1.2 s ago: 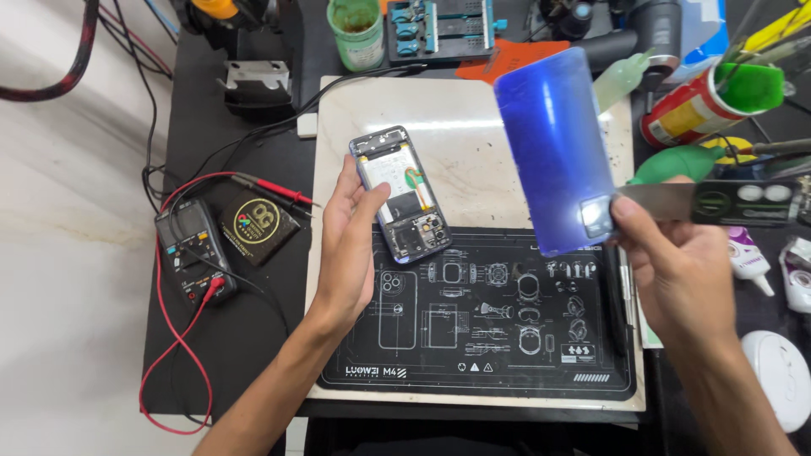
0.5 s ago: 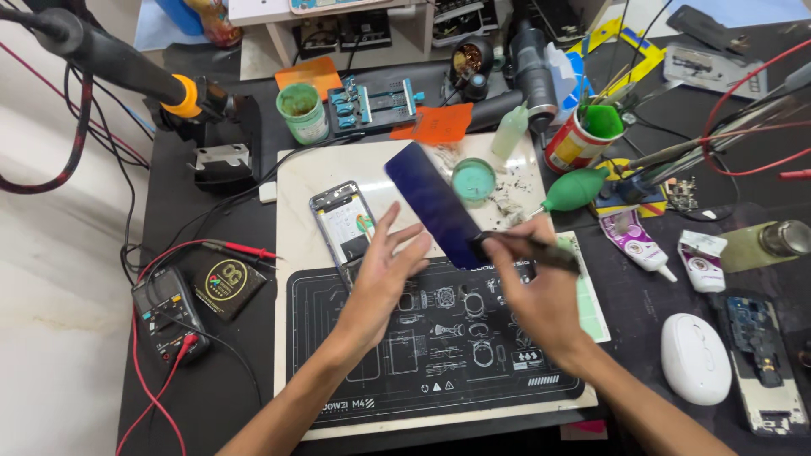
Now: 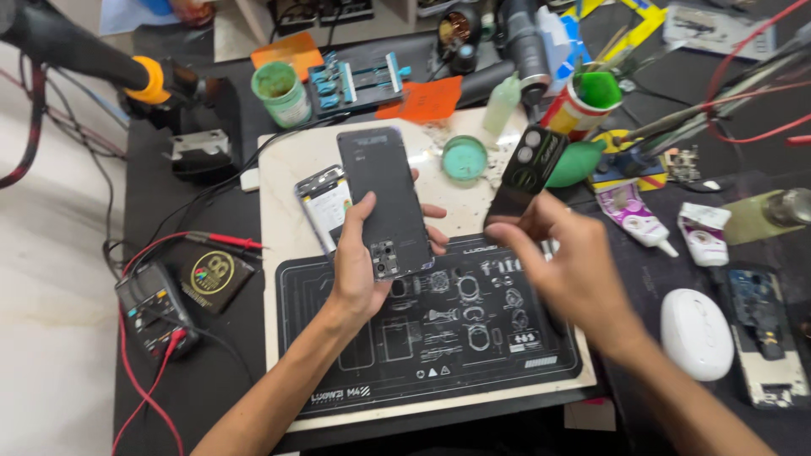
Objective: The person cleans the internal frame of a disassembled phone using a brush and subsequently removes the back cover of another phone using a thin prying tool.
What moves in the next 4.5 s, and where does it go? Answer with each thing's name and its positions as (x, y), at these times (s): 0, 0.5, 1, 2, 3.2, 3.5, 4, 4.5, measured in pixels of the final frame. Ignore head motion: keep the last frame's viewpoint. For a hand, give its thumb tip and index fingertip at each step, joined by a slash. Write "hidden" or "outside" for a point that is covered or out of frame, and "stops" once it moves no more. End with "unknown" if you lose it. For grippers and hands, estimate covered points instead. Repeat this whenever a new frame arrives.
blue phone back cover with black inner side: (384, 200) (383, 214) (373, 207) (376, 237) (405, 232) (441, 262) (472, 282) (480, 288)
thin metal prying tool with black handle: (522, 179) (457, 220) stops
left hand: (371, 195)/(417, 175) (376, 218)/(414, 212) (377, 226)/(425, 252) (411, 241)/(396, 193) (433, 253)/(432, 255) (430, 257)/(424, 294) (476, 317)/(476, 307) (477, 323)/(476, 318)
right hand: (494, 234)/(505, 230) (477, 250)/(486, 224) (433, 284)/(439, 266) (468, 255)/(472, 249) (488, 226)/(486, 218) (486, 220)/(478, 205) (498, 223)/(498, 228) (491, 237)/(483, 223)

